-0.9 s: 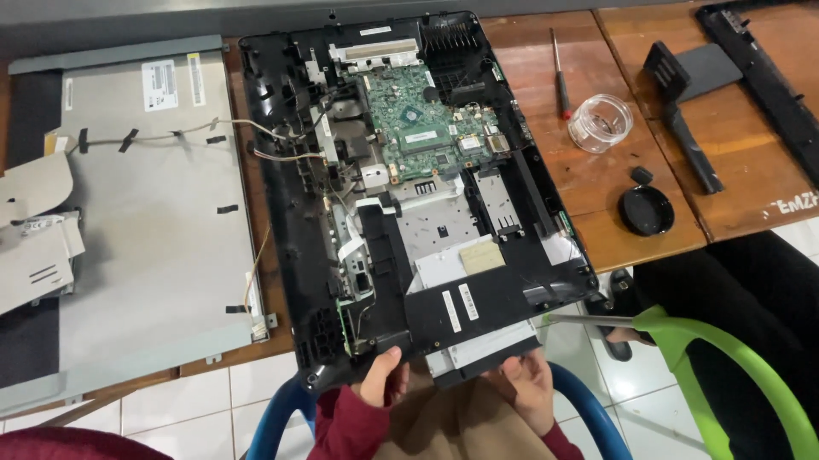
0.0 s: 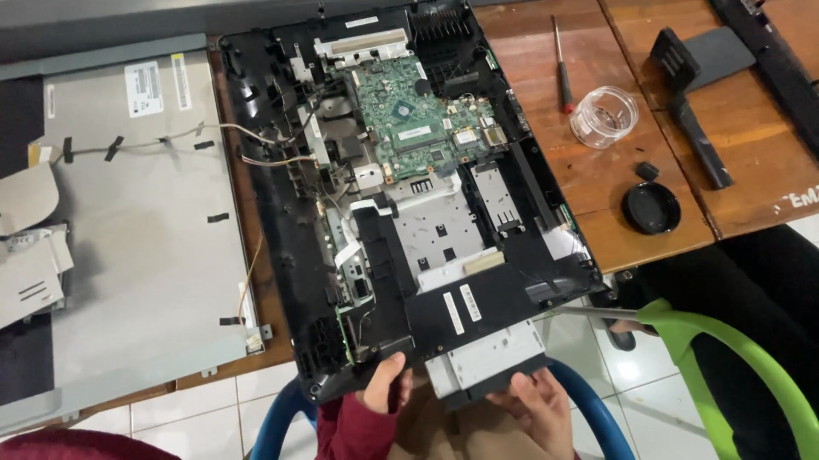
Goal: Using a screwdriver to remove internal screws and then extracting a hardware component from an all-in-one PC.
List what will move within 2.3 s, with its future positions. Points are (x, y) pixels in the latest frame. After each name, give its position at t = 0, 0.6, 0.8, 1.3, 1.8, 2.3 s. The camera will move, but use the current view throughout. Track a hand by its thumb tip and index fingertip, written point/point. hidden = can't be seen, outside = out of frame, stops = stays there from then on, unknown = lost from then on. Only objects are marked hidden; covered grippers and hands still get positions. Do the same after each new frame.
right hand: (513, 370)/(512, 348) (512, 366)/(515, 357) (512, 359)/(511, 338) (486, 369)/(462, 358) (482, 372)/(459, 359) (487, 380)/(464, 372)

